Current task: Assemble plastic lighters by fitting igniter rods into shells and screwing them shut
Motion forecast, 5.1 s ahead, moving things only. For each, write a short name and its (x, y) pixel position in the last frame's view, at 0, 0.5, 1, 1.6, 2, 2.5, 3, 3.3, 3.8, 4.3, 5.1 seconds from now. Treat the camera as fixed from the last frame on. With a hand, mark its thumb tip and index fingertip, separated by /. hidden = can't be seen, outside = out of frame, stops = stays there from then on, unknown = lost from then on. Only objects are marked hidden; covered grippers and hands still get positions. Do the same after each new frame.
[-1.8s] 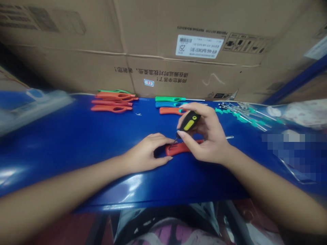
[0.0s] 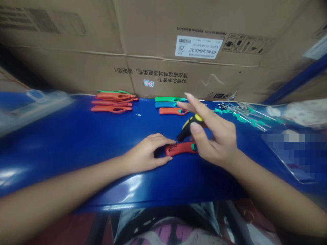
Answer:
black and yellow screwdriver: (188, 128) (182, 130) (185, 132) (182, 132) (183, 132) (187, 129) (182, 132) (184, 135) (185, 129) (184, 129) (183, 132)
right hand: (187, 131)/(184, 99) (185, 132)/(176, 109) (189, 129)/(178, 115) (184, 134)/(175, 118) (183, 137)/(175, 121) (184, 129)/(181, 113) (187, 137)/(171, 113) (182, 141)/(173, 119) (192, 131)/(176, 108) (187, 131)/(176, 109) (190, 135)/(173, 114)

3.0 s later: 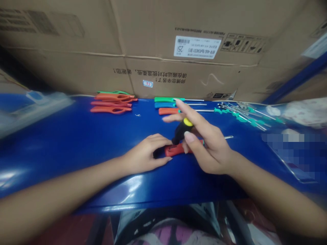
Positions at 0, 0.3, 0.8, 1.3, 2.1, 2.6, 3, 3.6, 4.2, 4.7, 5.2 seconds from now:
black and yellow screwdriver: (181, 132) (183, 135) (184, 130) (183, 129) (182, 132) (182, 132) (182, 132) (183, 135) (179, 136) (184, 141) (183, 143)
red lighter with green trigger: (180, 149) (180, 149) (181, 149) (181, 149) (181, 149) (181, 149) (181, 149) (181, 149) (181, 149) (174, 151) (169, 151)
right hand: (186, 138)/(170, 114) (181, 141)/(171, 119) (191, 131)/(175, 108) (186, 131)/(174, 110) (188, 135)/(171, 114) (185, 131)/(175, 118) (185, 133)/(174, 120) (184, 139)/(173, 121) (184, 139)/(170, 123) (176, 152)/(175, 138) (171, 153)/(171, 136)

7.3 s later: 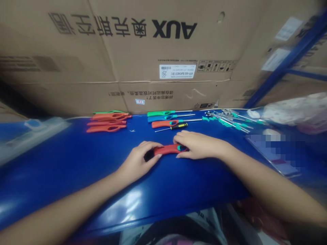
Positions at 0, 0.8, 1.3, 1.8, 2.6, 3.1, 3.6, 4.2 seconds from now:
red lighter with green trigger: (169, 149) (182, 113) (165, 118) (169, 119) stops
orange-red lighter shell half: (106, 127) (106, 127) (107, 128) (100, 138) (165, 148) stops
orange-red lighter shell half: (106, 129) (106, 129) (108, 130) (101, 140) (164, 151) (165, 150) (167, 149) (172, 163)
left hand: (160, 155)/(163, 147) (134, 131)/(134, 122) (103, 135)/(107, 130) (99, 140)/(97, 139) (159, 155)/(163, 148) (158, 155)/(161, 145) (158, 153)/(160, 145) (158, 152)/(160, 145)
right hand: (178, 158)/(179, 149) (187, 120)/(188, 113) (171, 121)/(169, 116) (174, 136)/(168, 129) (174, 161)/(177, 156) (176, 157)/(181, 152) (178, 149)/(181, 146) (184, 153)/(190, 154)

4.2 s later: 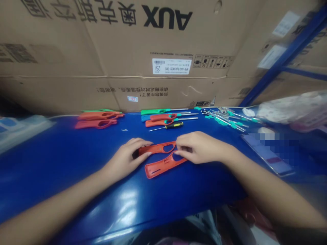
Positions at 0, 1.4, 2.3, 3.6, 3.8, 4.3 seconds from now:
orange-red lighter shell half: (163, 165) (163, 160) stops
left hand: (151, 153)/(153, 145) (153, 166)/(160, 157) (152, 163)/(158, 156) stops
right hand: (178, 154)/(185, 154) (225, 118)/(226, 117) (221, 113)/(222, 110) (213, 109)/(217, 113) (210, 112)/(215, 119) (219, 110)/(216, 112)

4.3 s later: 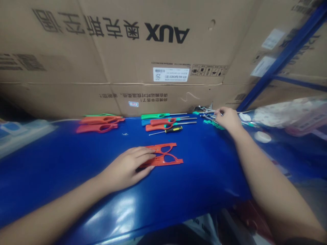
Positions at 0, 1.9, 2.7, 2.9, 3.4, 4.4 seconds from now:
metal igniter rod with wires: hidden hidden (180, 147) (179, 155) (179, 156) (181, 165)
left hand: (152, 167)/(157, 160) (205, 120)/(204, 115) (169, 154)/(175, 148) (163, 164)/(167, 158) (157, 158)/(160, 153) (159, 164)/(163, 160)
right hand: (216, 115)/(214, 116) (214, 111)/(210, 114) (179, 153)/(177, 151) (180, 162)/(179, 158) (182, 159)/(182, 158) (187, 165)/(184, 170)

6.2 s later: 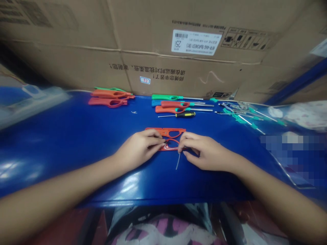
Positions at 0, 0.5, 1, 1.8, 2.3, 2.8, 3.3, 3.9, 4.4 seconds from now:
metal igniter rod with wires: (184, 148) (192, 145) (194, 146) (195, 146) (195, 147) (183, 147) (183, 147) (177, 149) (182, 147)
small green plastic trigger: hidden hidden hidden (202, 129) (188, 131) (173, 144) stops
left hand: (163, 144)/(167, 145) (162, 151)/(167, 145) (162, 151)/(168, 146) (163, 150)/(169, 146) (164, 149)/(170, 146) (164, 150)/(169, 146) (163, 150)/(168, 144) (165, 151)/(176, 142) (161, 151)/(174, 145)
right hand: (187, 153)/(180, 155) (196, 130)/(191, 130) (232, 121)/(234, 121) (200, 133)/(201, 128) (192, 134)/(193, 135) (182, 146)/(180, 148) (179, 146)/(178, 150) (183, 150)/(179, 151) (186, 149)/(184, 149)

